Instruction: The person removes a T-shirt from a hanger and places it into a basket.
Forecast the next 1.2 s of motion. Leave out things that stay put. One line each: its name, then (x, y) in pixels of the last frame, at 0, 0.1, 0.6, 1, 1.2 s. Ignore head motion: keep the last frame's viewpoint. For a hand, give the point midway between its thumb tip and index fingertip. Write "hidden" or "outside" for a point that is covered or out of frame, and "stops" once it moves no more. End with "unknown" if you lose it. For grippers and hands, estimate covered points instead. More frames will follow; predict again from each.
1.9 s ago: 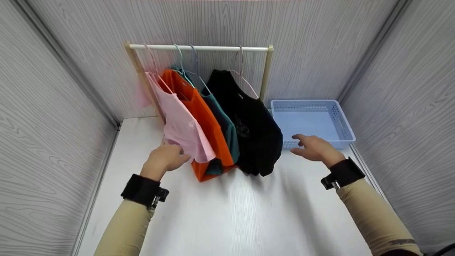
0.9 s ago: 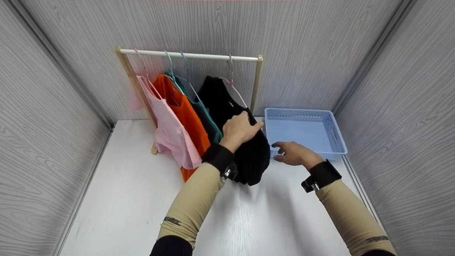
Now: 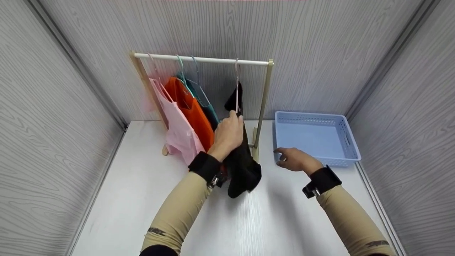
black T-shirt: (240, 153) (240, 154) (226, 149) (217, 148) (213, 153)
pink wire hanger: (237, 89) (238, 85) (231, 81) (229, 85) (229, 96)
left hand: (237, 115) (235, 112) (221, 105) (209, 107) (200, 119)

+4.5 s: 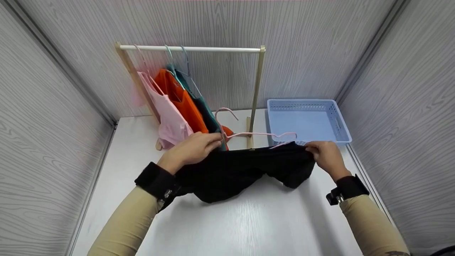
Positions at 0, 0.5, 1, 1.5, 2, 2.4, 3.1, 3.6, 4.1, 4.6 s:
black T-shirt: (238, 169) (242, 176) (236, 183) (233, 191) (232, 196) (230, 202) (239, 198) stops
pink wire hanger: (229, 137) (237, 137) (241, 134) (242, 132) (242, 139) (245, 139) (225, 144) (233, 104) (241, 92) (239, 89)
left hand: (219, 141) (229, 143) (236, 132) (238, 127) (240, 132) (247, 127) (231, 132) (238, 89) (243, 80) (225, 95)
right hand: (303, 143) (282, 153) (248, 164) (237, 185) (235, 202) (231, 204) (260, 175) (273, 177) (276, 181) (261, 177)

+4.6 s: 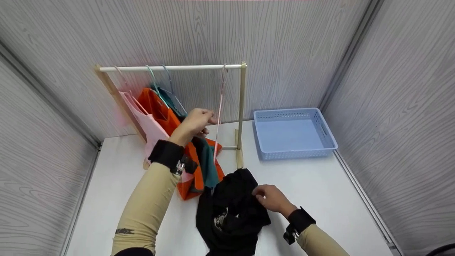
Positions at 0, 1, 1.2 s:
black T-shirt: (232, 212) (237, 215) (249, 216)
left hand: (210, 111) (179, 195) (180, 201)
right hand: (252, 191) (243, 202) (253, 195)

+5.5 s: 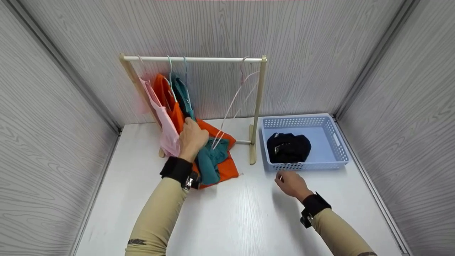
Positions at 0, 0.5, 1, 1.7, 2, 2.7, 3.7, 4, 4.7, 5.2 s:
teal T-shirt: (208, 151) (205, 139) (202, 138) (196, 135) (196, 135) (194, 154) (236, 167) (236, 168) (233, 173) (232, 171)
blue wire hanger: (187, 88) (195, 88) (193, 87) (194, 82) (190, 91) (196, 123) (242, 133) (241, 134) (231, 145) (212, 144)
left hand: (194, 122) (191, 115) (189, 117) (177, 110) (168, 117) (157, 133) (206, 134) (206, 138) (225, 144) (206, 146)
right hand: (274, 176) (274, 179) (274, 179) (274, 182) (273, 182) (272, 177) (283, 150) (278, 155) (271, 151) (286, 153)

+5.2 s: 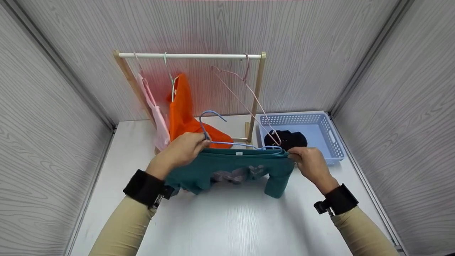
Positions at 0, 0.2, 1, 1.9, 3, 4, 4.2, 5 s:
teal T-shirt: (231, 169) (230, 169) (224, 175) (218, 194) (225, 196) stops
blue wire hanger: (212, 142) (212, 143) (212, 144) (224, 146) (222, 138) (213, 137) (216, 137) (228, 93)
left hand: (206, 143) (206, 145) (205, 145) (218, 143) (215, 123) (203, 116) (207, 114) (224, 78)
right hand: (285, 150) (281, 150) (271, 151) (220, 181) (230, 201) (233, 205) (235, 197) (258, 198)

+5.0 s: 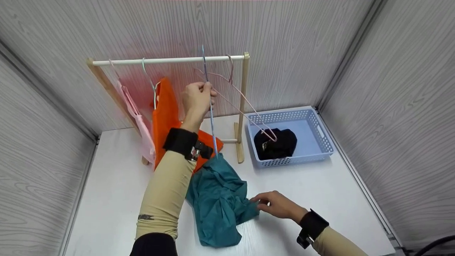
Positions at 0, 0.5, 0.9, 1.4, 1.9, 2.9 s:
teal T-shirt: (218, 201) (218, 201) (218, 201) (219, 200) (231, 202) (239, 187)
left hand: (208, 82) (212, 93) (203, 138) (203, 186) (202, 189) (199, 194)
right hand: (252, 201) (253, 204) (238, 193) (219, 215) (237, 203) (235, 188)

